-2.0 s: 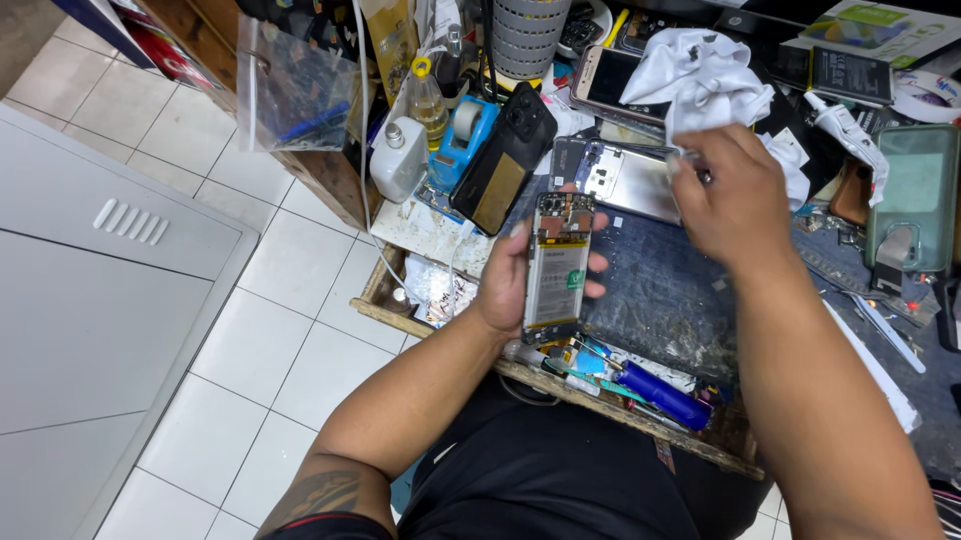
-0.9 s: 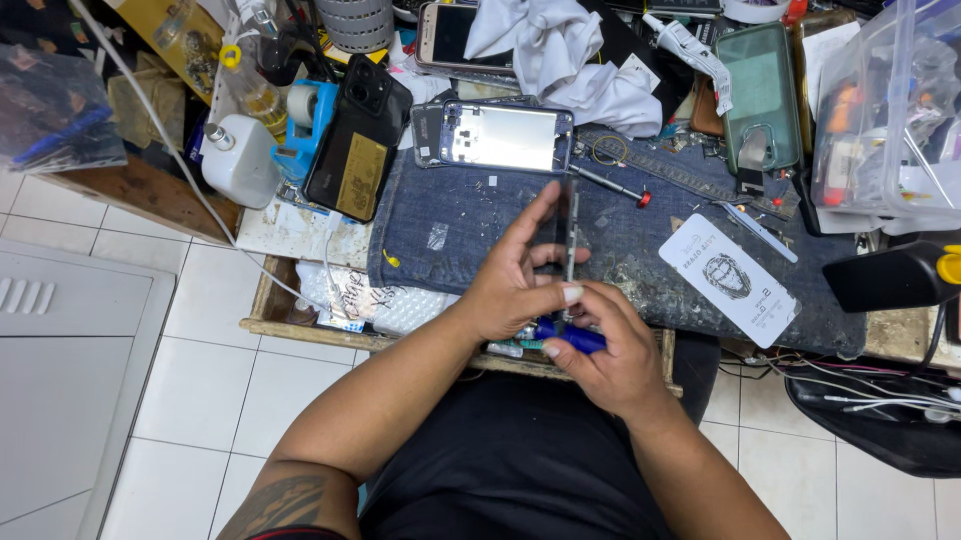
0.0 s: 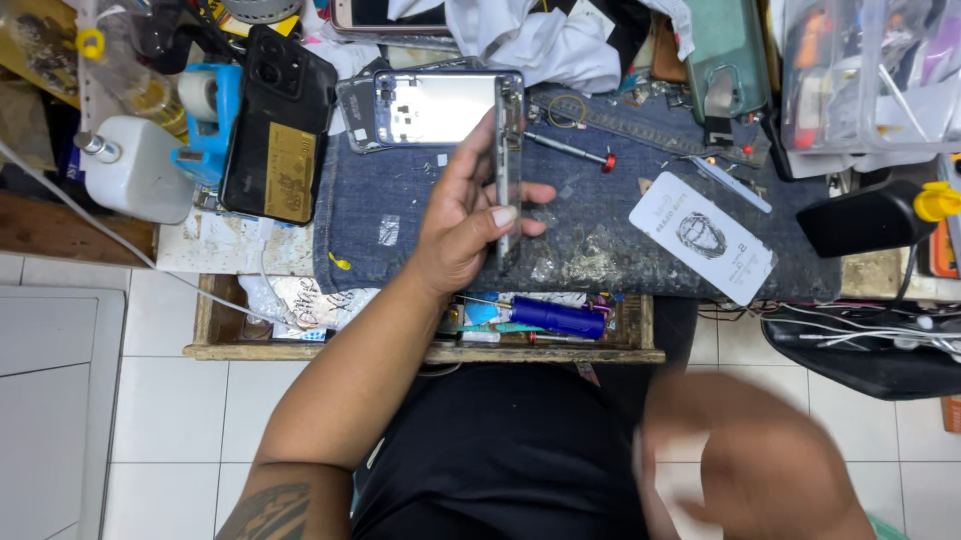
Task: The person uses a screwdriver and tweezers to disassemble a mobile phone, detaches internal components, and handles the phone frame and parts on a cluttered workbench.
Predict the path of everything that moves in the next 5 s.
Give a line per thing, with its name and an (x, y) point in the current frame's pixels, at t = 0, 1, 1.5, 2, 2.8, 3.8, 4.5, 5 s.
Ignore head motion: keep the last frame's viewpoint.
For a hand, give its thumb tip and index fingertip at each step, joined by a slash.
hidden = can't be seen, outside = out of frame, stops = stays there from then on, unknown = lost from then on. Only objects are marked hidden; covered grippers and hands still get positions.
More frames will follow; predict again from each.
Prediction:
opened smartphone with exposed battery: (506, 172) (522, 182) (519, 185) (517, 180) (514, 176) (535, 194) (527, 184) (532, 187)
left hand: (509, 211)/(496, 109) (527, 222)/(511, 120) (526, 222)/(508, 125) (523, 221)/(509, 119) (515, 217)/(505, 117) (524, 241)/(532, 135) (517, 215)/(529, 127) (518, 225)/(527, 134)
right hand: (662, 471)/(650, 446) (605, 266)/(593, 244) (605, 255)/(597, 233) (604, 254)/(594, 232) (605, 243)/(596, 225) (585, 206)/(595, 202) (573, 221)/(584, 208) (574, 224)/(591, 217)

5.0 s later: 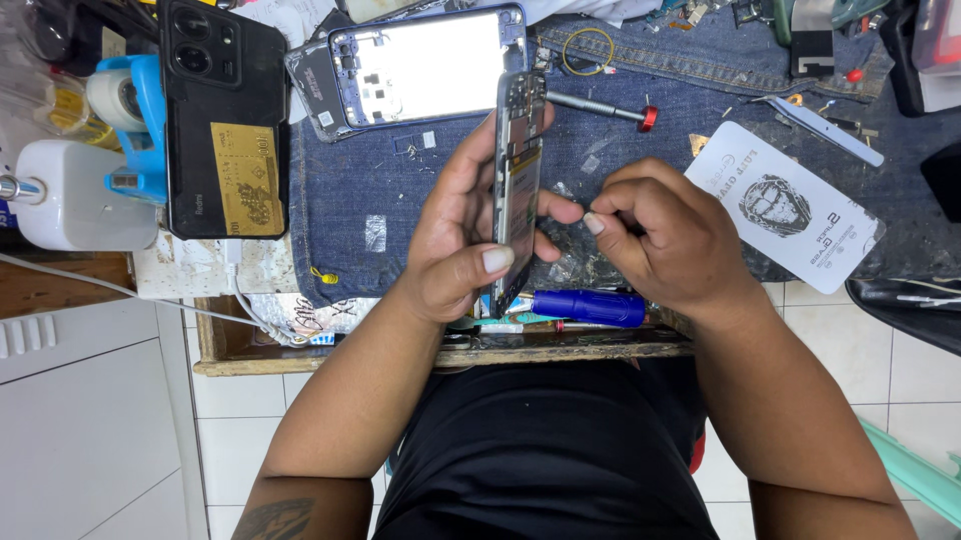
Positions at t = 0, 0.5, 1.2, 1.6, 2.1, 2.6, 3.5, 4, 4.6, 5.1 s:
opened smartphone with exposed battery: (518, 192) (517, 198) (515, 192) (516, 196) (533, 216) (513, 204) (514, 188) (492, 191) (530, 192) (532, 188)
left hand: (501, 251)/(507, 115) (501, 260)/(509, 116) (502, 255)/(500, 110) (521, 258)/(497, 107) (535, 269)/(511, 123) (511, 257)/(497, 116) (522, 243)/(508, 130) (490, 234)/(478, 122) (542, 263)/(502, 119) (558, 284)/(503, 123)
right hand: (584, 217)/(605, 208) (576, 225)/(600, 213) (581, 221)/(603, 213) (605, 208)/(621, 203) (645, 204)/(659, 196) (879, 130)/(885, 109) (722, 164)/(726, 147) (714, 119)/(717, 99) (626, 230)/(622, 212) (573, 221)/(567, 209)

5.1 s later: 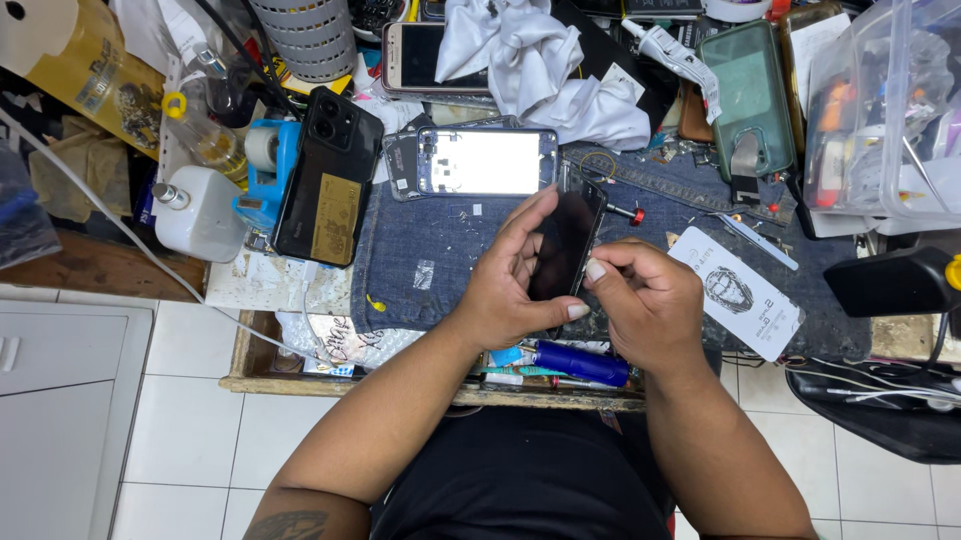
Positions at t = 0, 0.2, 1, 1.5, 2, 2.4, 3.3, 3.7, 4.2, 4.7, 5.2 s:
opened smartphone with exposed battery: (568, 240) (570, 240) (571, 243) (552, 250) (559, 249) (544, 255) (563, 370) (576, 366) (599, 359) (601, 267) (613, 307)
silver curved tweezers: (760, 241) (760, 241) (760, 241) (760, 241) (772, 242) (783, 242) (608, 385) (630, 391) (682, 342) (744, 319) (725, 285)
left hand: (579, 312)/(553, 196) (580, 312)/(557, 197) (583, 317)/(561, 204) (554, 286)/(543, 190) (561, 297)/(549, 195) (545, 286)/(596, 200) (542, 404)/(632, 365) (547, 378)/(648, 361) (623, 306)/(665, 329) (626, 270)/(609, 212) (602, 304)/(633, 274)
right hand: (593, 267)/(590, 259) (593, 267)/(592, 258) (600, 268)/(598, 262) (745, 291)/(725, 283) (723, 219)/(726, 207) (797, 227)/(807, 214) (684, 328)/(700, 350) (625, 334)/(648, 319) (652, 344)/(632, 308) (712, 331)/(704, 310) (690, 285)/(690, 269)

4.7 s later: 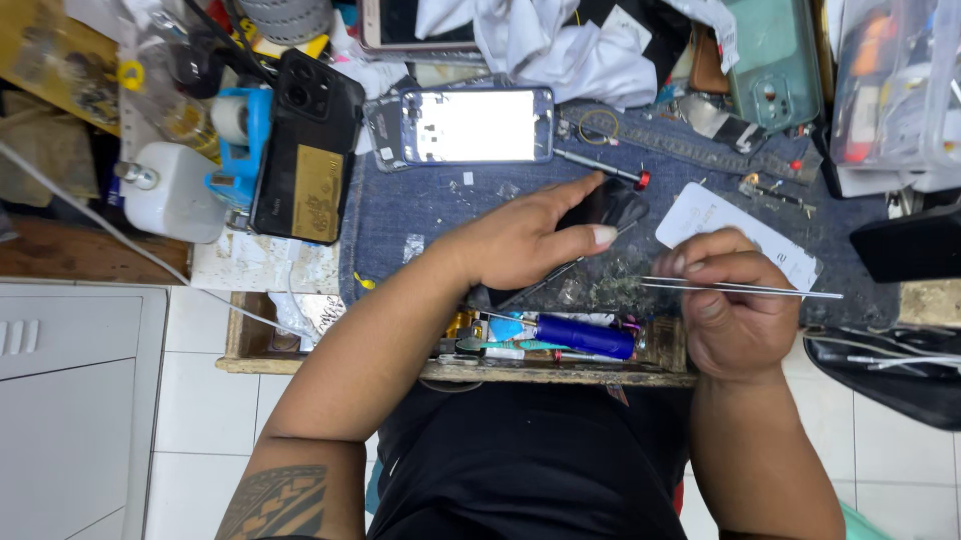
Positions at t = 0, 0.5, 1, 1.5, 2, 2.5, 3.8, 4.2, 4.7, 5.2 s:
opened smartphone with exposed battery: (589, 233) (601, 276) (593, 260) (601, 242) (595, 241) (594, 236) hidden hidden hidden hidden
silver curved tweezers: (740, 289) (722, 251) (725, 223) (755, 239) outside outside (204, 1) (234, 18) (278, 42) (329, 71)
blue tape dispenser: (240, 145) (240, 145) (240, 145) (240, 145) (240, 145) (240, 145) (224, 165) (285, 156) (244, 98) (295, 147)
left hand: (614, 235)/(599, 170) (588, 273)/(624, 239) (582, 283)/(613, 241) (563, 266)/(590, 241) (553, 264)/(581, 240) (559, 257)/(582, 233) (574, 255)/(587, 218) (538, 240)/(551, 211) (572, 229)/(583, 207) (544, 253)/(570, 221)
right hand: (704, 303)/(696, 279) (683, 251)/(685, 232) (688, 210)/(698, 194) (700, 234)/(704, 217) outside outside (232, 173)/(190, 36) (283, 174)/(268, 62) (232, 130)/(230, 5) (318, 199)/(279, 30)

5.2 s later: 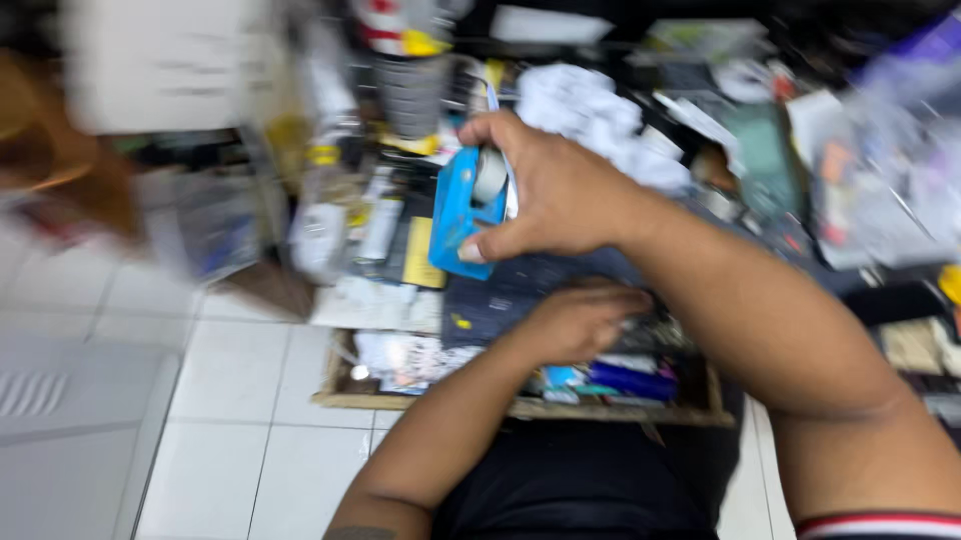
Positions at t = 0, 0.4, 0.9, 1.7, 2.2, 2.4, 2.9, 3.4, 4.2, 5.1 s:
opened smartphone with exposed battery: hidden (688, 327) (699, 323) (690, 308) stops
silver curved tweezers: (508, 165) (774, 198) (774, 240) (822, 355) (780, 318) (787, 322) (783, 318) (777, 323) (776, 338) (813, 340)
blue tape dispenser: (468, 210) (678, 258) (667, 269) stops
left hand: (612, 333)/(640, 310) (646, 341)/(676, 325) (653, 335)/(684, 319) (650, 319)/(671, 302) (650, 308)/(659, 299) (651, 307)/(660, 299) (652, 307)/(659, 300) (652, 308)/(658, 300) (652, 309)/(656, 303) (655, 323)/(678, 307)
right hand: (489, 250)/(490, 134) (662, 257)/(755, 207) (712, 255)/(794, 221) (775, 348)/(783, 331) (750, 322)/(772, 310) (754, 325)/(769, 319) (744, 321)/(761, 313) (737, 327)/(754, 318) (729, 334)/(741, 328) (788, 337)/(800, 327)

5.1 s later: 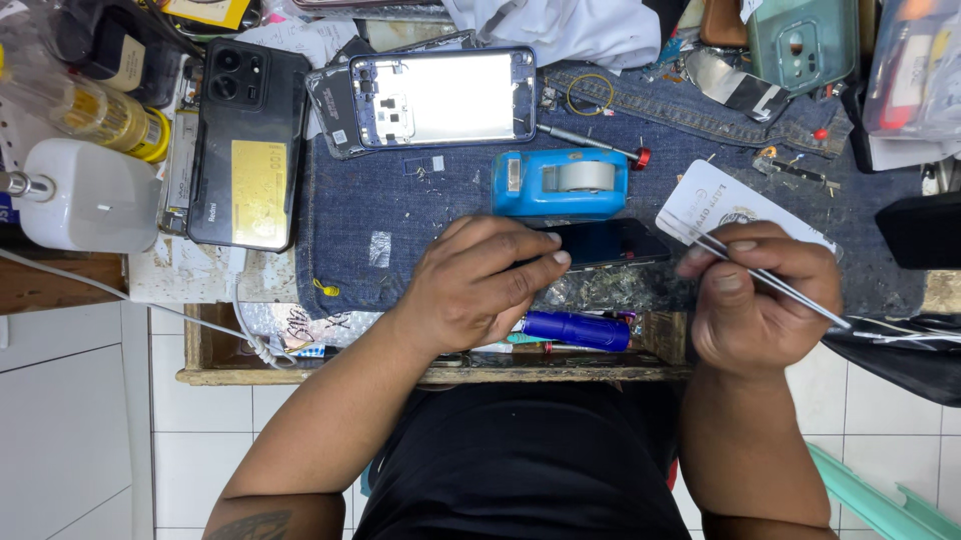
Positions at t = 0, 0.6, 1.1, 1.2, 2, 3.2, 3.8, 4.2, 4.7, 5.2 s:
silver curved tweezers: (763, 276) (692, 329) (687, 338) (687, 338) (681, 338) (676, 340) stops
right hand: (726, 279)/(747, 252) (660, 319)/(674, 300) (652, 331)/(662, 315) (653, 333)/(663, 317) (644, 330)/(659, 319) (636, 335)/(650, 321) stops

